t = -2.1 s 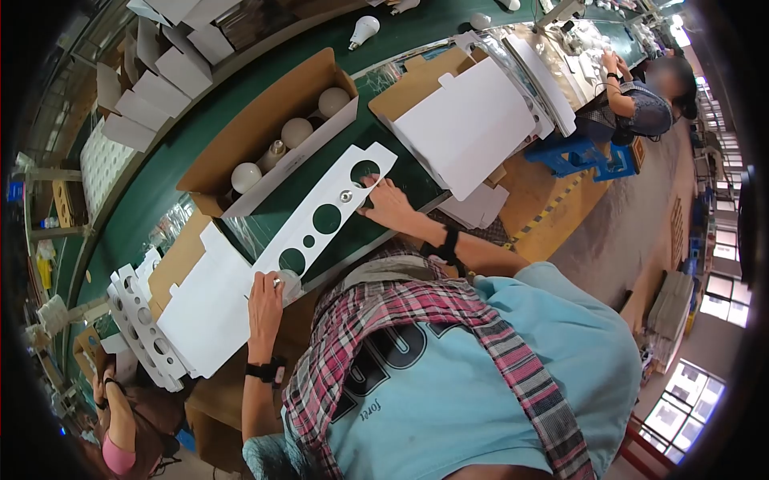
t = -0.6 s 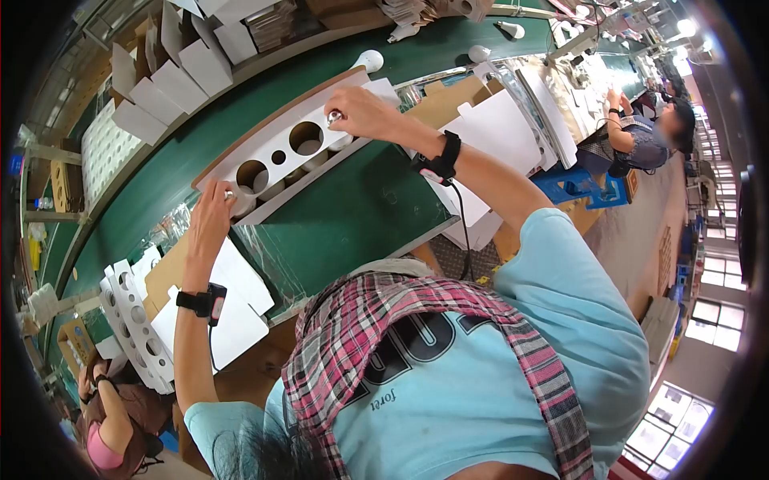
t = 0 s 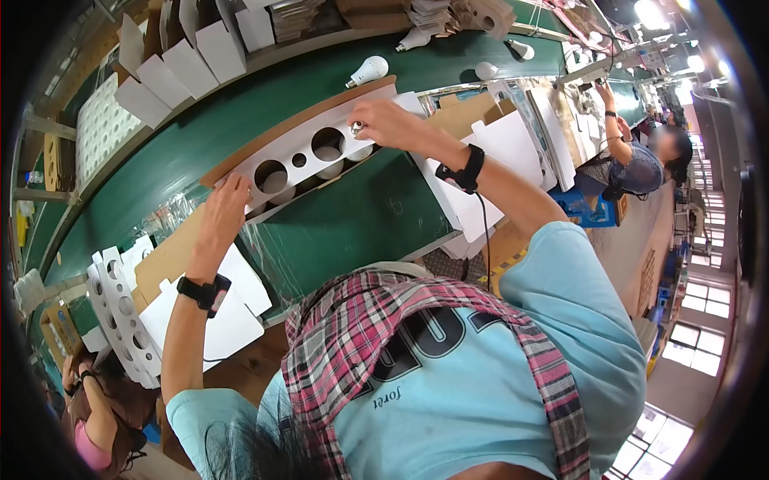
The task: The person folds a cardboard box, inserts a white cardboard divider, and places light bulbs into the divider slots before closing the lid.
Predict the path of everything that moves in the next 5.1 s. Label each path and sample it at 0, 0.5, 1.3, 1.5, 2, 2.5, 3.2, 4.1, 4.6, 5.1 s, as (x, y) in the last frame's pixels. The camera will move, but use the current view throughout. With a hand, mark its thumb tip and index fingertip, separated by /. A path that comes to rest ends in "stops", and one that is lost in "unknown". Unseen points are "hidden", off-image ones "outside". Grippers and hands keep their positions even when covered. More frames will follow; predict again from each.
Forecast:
long white cardboard box: (305, 154) (305, 154) (310, 152) (309, 152) (292, 154) (158, 138) (127, 165) stops
white cardboard divider with holes: (322, 146) (322, 156) (324, 161) (325, 161) (311, 163) (167, 142) (125, 169) stops
white light bulb: (246, 204) (247, 201) (249, 197) (249, 196) (169, 182) (115, 173) (90, 202) stops
white light bulb: (358, 136) (353, 143) (357, 147) (357, 145) (350, 151) (192, 126) (141, 154) stops
long white cardboard box: hidden hidden hidden hidden (81, 357) (81, 357) (40, 248) (238, 276) (315, 204) (317, 218)
white cardboard divider with holes: hidden hidden hidden hidden hidden (71, 284) hidden (248, 243) (323, 214) (322, 218)
left hand: (245, 200)/(246, 190) (248, 199)/(253, 191) (275, 217)/(267, 202) (259, 225)/(262, 213) (233, 218)/(240, 203) (115, 184)/(118, 178) (26, 271)/(21, 260) (171, 287)/(175, 281) (245, 241)/(262, 221) (283, 241)/(279, 242)
right hand: (359, 136)/(353, 126) (358, 146)/(353, 138) (393, 147)/(391, 138) (399, 137)/(398, 133) (397, 152)/(394, 147) (228, 117)/(226, 116) (244, 137)/(238, 136) (295, 133)/(308, 89) (391, 157)/(395, 152) (343, 214)/(341, 217)

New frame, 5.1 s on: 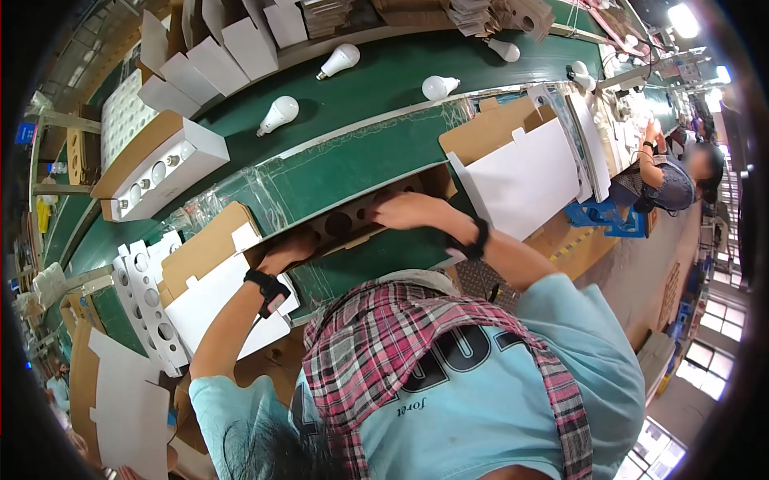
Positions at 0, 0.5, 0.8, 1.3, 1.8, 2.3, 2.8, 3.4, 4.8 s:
long white cardboard box: (351, 218) (355, 212) (355, 212) (355, 212) (352, 219) (330, 211) (255, 243) (327, 223) (290, 213)
white cardboard divider with holes: (354, 217) (360, 214) (359, 211) (353, 211) (334, 217) (303, 226) (246, 243) hidden hidden
white light bulb: (279, 114) (279, 114) (279, 114) (279, 114) (279, 114) (215, 129) (311, 223) (310, 240) (311, 237)
white light bulb: (340, 60) (340, 60) (340, 60) (340, 60) (340, 60) (340, 60) (340, 60) (340, 60) (339, 182)
left hand: (315, 239)/(311, 239) (311, 244)/(308, 239) (310, 240)/(312, 228) (321, 237)/(324, 224) (211, 156)/(203, 146) (230, 157)/(228, 159) (256, 235)/(277, 182) (262, 262)/(268, 237) (270, 178)/(276, 156)
right hand: (377, 217)/(375, 220) (376, 201)/(371, 194) (375, 208)/(369, 198) (368, 211)/(362, 210) (375, 213)/(368, 200) (362, 223)/(355, 205) (335, 269)/(307, 187) (317, 249)/(322, 216) (369, 140)/(323, 171)

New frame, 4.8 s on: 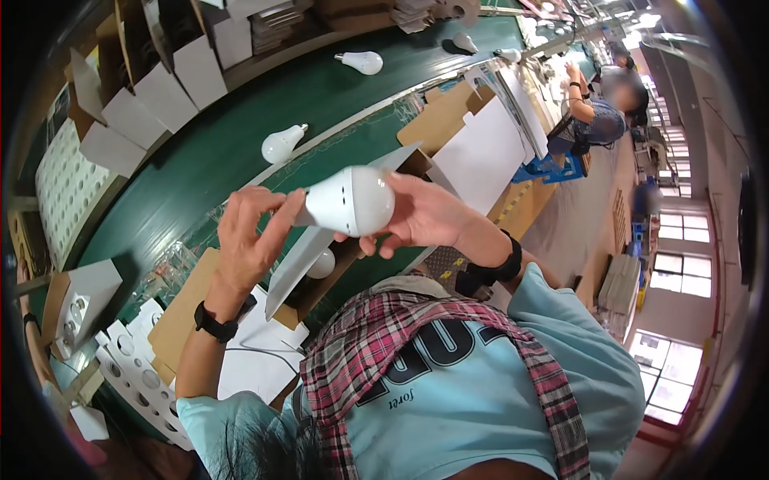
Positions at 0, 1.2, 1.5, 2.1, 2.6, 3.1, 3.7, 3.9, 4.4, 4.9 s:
long white cardboard box: (324, 246) (339, 230) (335, 235) (339, 235) (339, 235) (339, 235) (349, 228) (345, 224) (339, 221) (325, 212)
white light bulb: (346, 202) (375, 211) (370, 209) (361, 212) (351, 215) stops
white light bulb: (282, 144) (282, 144) (282, 144) (282, 144) (251, 124) (424, 182) (393, 186) (383, 179) stops
left hand: (283, 215)/(302, 192) (300, 261)/(302, 233) (293, 252)/(295, 237) (239, 140)/(199, 148) (251, 136)/(248, 137) (342, 176)/(346, 156) (303, 256)/(302, 244) (304, 251)/(302, 242) (301, 253)/(300, 244) (294, 248)/(298, 236)
right hand: (389, 160)/(340, 196) (376, 201)/(384, 207) (367, 200)/(375, 204) (362, 217)/(353, 203) (404, 203)/(396, 187) (426, 208)/(392, 152) (390, 196)/(407, 173) (379, 183)/(404, 173) (383, 192)/(399, 181) (284, 94)/(291, 95)

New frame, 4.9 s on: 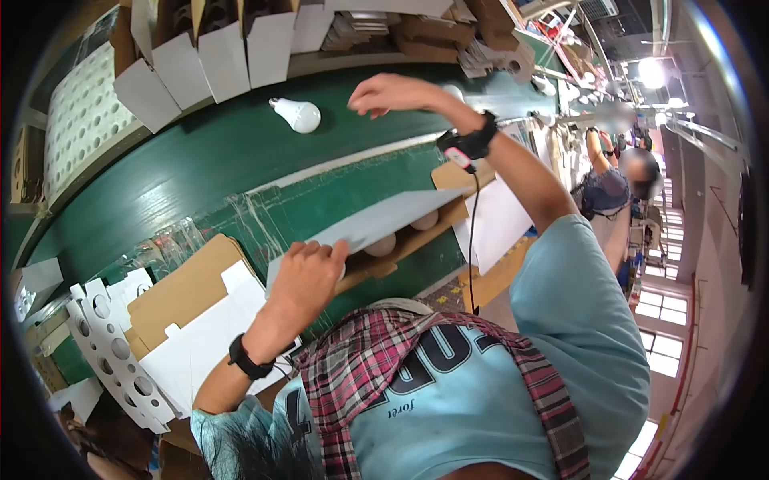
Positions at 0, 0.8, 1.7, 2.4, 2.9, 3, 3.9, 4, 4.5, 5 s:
long white cardboard box: (375, 240) (366, 245) (375, 254) (357, 246) (365, 246) (373, 240) stops
white light bulb: (298, 115) (297, 161) (417, 279) (345, 253) stops
white cardboard divider with holes: hidden hidden hidden hidden hidden hidden outside outside (613, 108) (568, 313)
left hand: (329, 266)/(337, 255) (292, 217)/(277, 184) (359, 307)/(362, 275) (315, 298)/(327, 281) (316, 297)/(327, 284) (322, 301)/(330, 284) (331, 298)/(336, 279) (330, 298)/(334, 280) (441, 298)/(477, 270) (541, 416)/(549, 397)
right hand: (353, 105)/(354, 107) (326, 173)/(295, 161) (446, 280)/(447, 262) (351, 256)/(345, 252) (433, 234)/(427, 226) (480, 174)/(473, 165) (500, 12)/(496, 22) (503, 12)/(502, 22) (620, 145)/(612, 139) (605, 300)/(577, 304)

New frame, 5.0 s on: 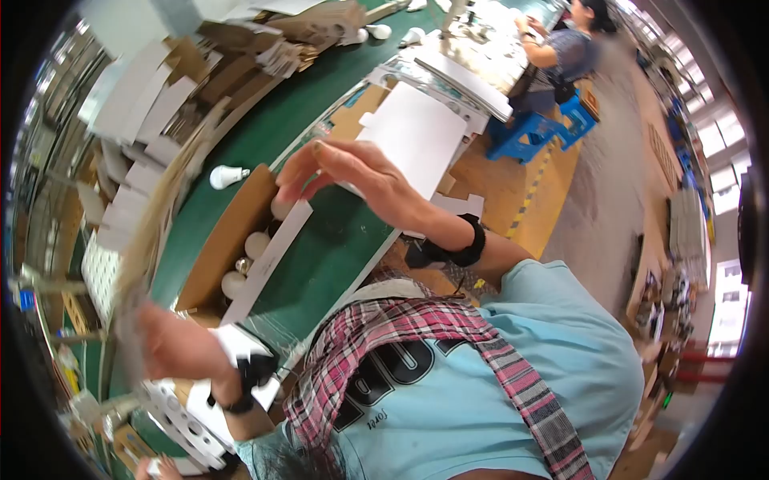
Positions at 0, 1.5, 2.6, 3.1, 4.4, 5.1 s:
white light bulb: (227, 176) (212, 196) (352, 178) (320, 229) (231, 202) (236, 228)
white light bulb: hidden hidden hidden hidden (302, 70) (284, 99)
white cardboard divider with holes: (166, 216) (305, 285) (257, 151) (293, 125) (188, 111) (222, 132)
left hand: (136, 317)/(121, 290) (290, 342)/(263, 313) (246, 281)/(264, 251) (308, 262)/(274, 234) (188, 181)/(191, 203) (197, 222)/(197, 233)
right hand: (326, 137)/(293, 182) (205, 205)/(206, 194) (367, 145)/(346, 162) (316, 193)/(312, 231) (289, 103)/(282, 87) (285, 110)/(281, 100)

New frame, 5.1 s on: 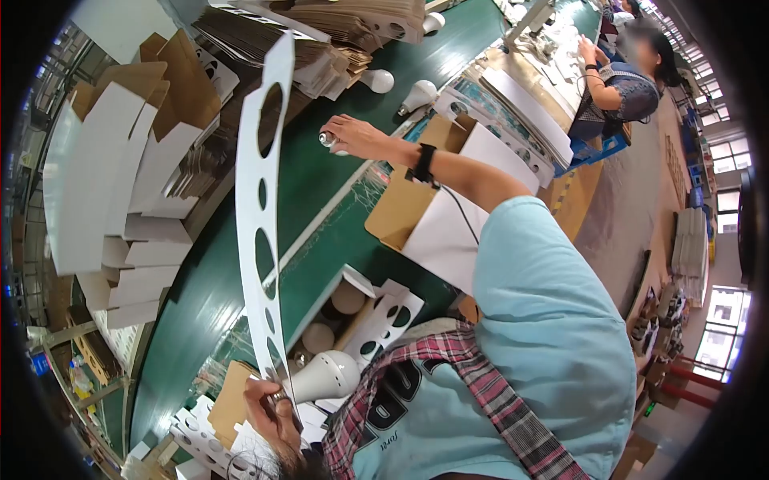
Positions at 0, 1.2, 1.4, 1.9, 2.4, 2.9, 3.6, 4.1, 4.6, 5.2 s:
white light bulb: (320, 378) (360, 403) (360, 401) (352, 393) (333, 414) (273, 402) (274, 394) hidden hidden hidden
white light bulb: (335, 140) (411, 323) (421, 342) (410, 325) (411, 349) (320, 347) (320, 347) (317, 333) hidden hidden
white cardboard divider with holes: (261, 228) (387, 341) (389, 348) (381, 338) (377, 367) (301, 354) (303, 349) stops
left hand: (281, 402)/(271, 390) (359, 401)/(353, 399) (358, 399)/(352, 397) (353, 394)/(347, 391) (334, 418)/(326, 416) (273, 401)/(269, 401) (274, 395)/(272, 389) (274, 392)/(274, 384) (282, 362)/(268, 350) (283, 353)/(271, 342)
right hand: (334, 151)/(327, 135) (417, 321)/(416, 306) (425, 323)/(426, 317) (395, 316)/(395, 304) (405, 340)/(406, 330) (319, 331)/(313, 322) (324, 335)/(319, 328) (325, 320)/(322, 319) stops

